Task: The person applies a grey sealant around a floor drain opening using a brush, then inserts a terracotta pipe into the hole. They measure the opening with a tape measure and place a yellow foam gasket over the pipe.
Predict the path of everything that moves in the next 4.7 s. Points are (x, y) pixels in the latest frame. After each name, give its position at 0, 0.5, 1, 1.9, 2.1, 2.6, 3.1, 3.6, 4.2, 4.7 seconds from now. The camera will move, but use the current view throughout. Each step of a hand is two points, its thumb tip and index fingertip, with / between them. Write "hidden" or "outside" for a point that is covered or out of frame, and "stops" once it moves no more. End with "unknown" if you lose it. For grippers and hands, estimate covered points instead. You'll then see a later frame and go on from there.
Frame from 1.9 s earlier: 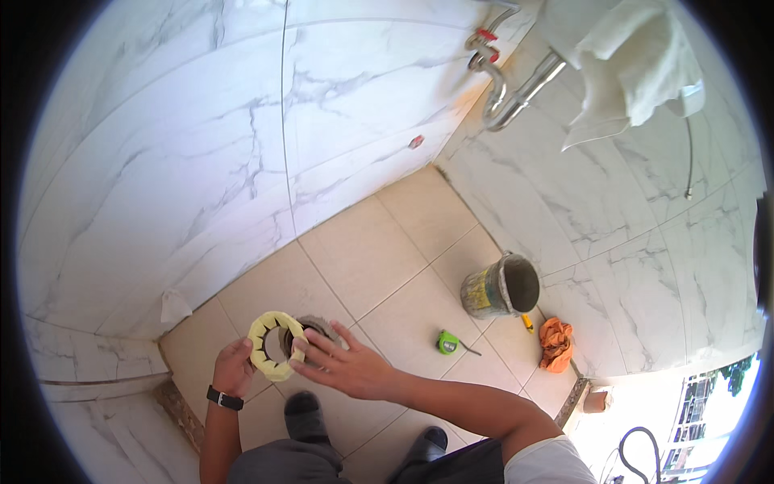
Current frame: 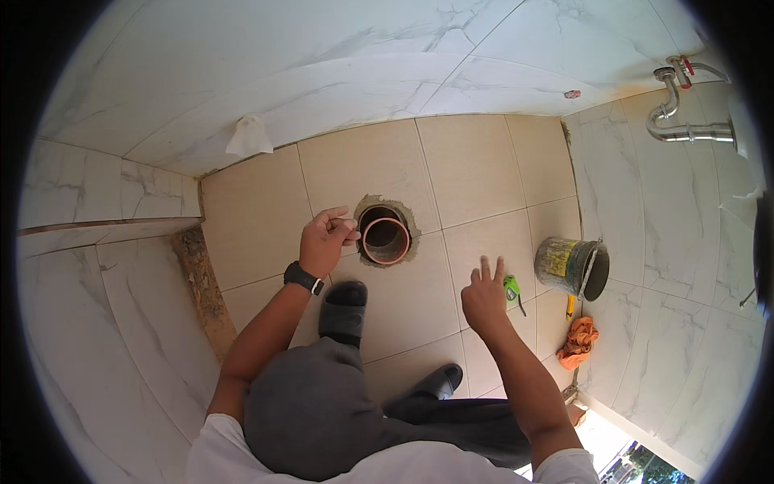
left hand: (351, 224)/(345, 207) (364, 264)/(366, 215) (371, 263)/(381, 214) (374, 263)/(383, 211) (379, 264)/(385, 212) (369, 225)/(364, 193) (388, 258)/(377, 212) (381, 254)/(379, 207) (335, 263)/(310, 215) (304, 271)/(245, 225)
right hand: (456, 300)/(461, 283) (408, 256)/(415, 246) (395, 257)/(405, 252) (395, 247)/(410, 248) (403, 245)/(417, 249) (504, 302)/(529, 273) (493, 303)/(512, 284) (489, 299)/(505, 275) stops

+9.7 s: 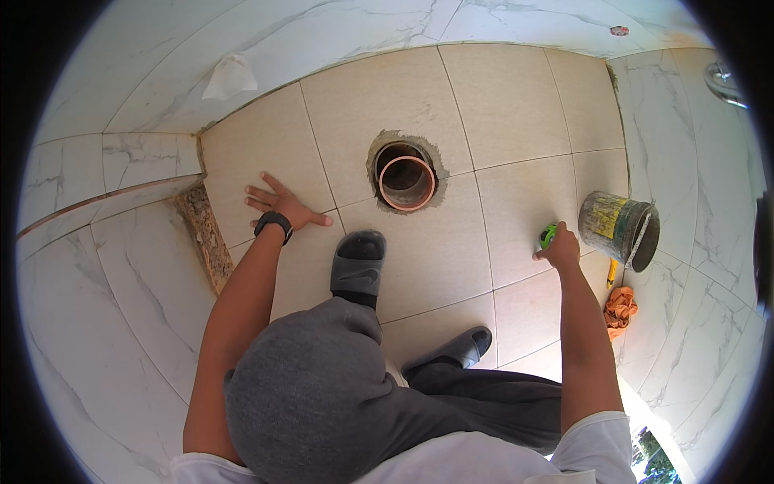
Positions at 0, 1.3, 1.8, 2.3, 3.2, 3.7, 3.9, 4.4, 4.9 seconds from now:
green tape measure: (548, 237) (548, 236) (545, 235) (539, 234) (448, 218) (298, 215) (324, 195) (403, 143) (502, 91)
dirty bucket with yellow label: (619, 229) (619, 229) (619, 229) (619, 229) (619, 229) (619, 229) (622, 226) (629, 254) (597, 390)
left hand: (330, 220)/(259, 175) (329, 220)/(259, 175) (324, 221)/(257, 174) (313, 218)/(248, 174) (338, 191)/(340, 189) (291, 187)/(304, 195) (270, 192)/(281, 200) (242, 143)/(247, 154) (501, 119)/(481, 90)
right hand: (538, 259)/(557, 230) (538, 260)/(558, 230) (536, 260)/(555, 231) (533, 259)/(549, 232) (435, 251)/(456, 219) (569, 166)/(589, 161) (620, 190)/(629, 190) (672, 249)/(656, 263) (643, 401)/(628, 408)

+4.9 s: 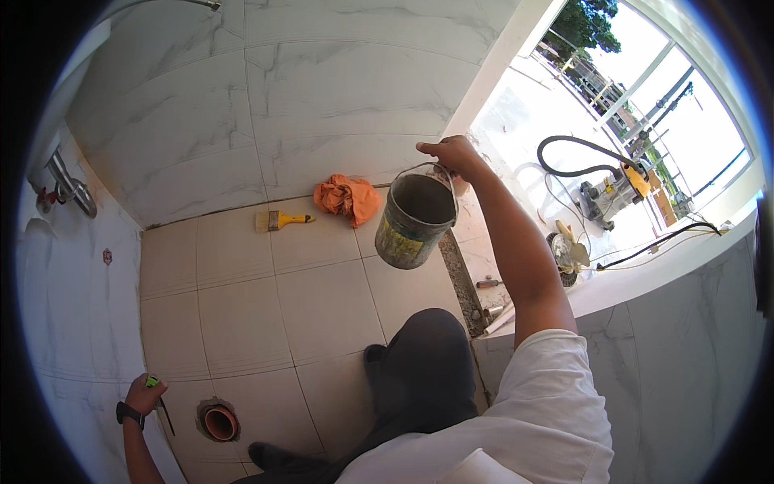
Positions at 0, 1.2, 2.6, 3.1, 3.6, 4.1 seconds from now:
green tape measure: (152, 382) (137, 454) (425, 303) (429, 318) (415, 327) (387, 305)
dirty bucket with yellow label: (415, 219) (504, 187) stops
left hand: (164, 386)/(156, 390) (142, 442)/(142, 456) (360, 302)/(347, 297) (415, 342)/(395, 341) (397, 336)/(386, 336) (391, 336)/(381, 336)
right hand: (419, 147)/(437, 163) (461, 223)/(461, 229) (421, 318)/(424, 290) (441, 335)/(423, 301) (429, 343)/(408, 308) (397, 322)/(383, 285)

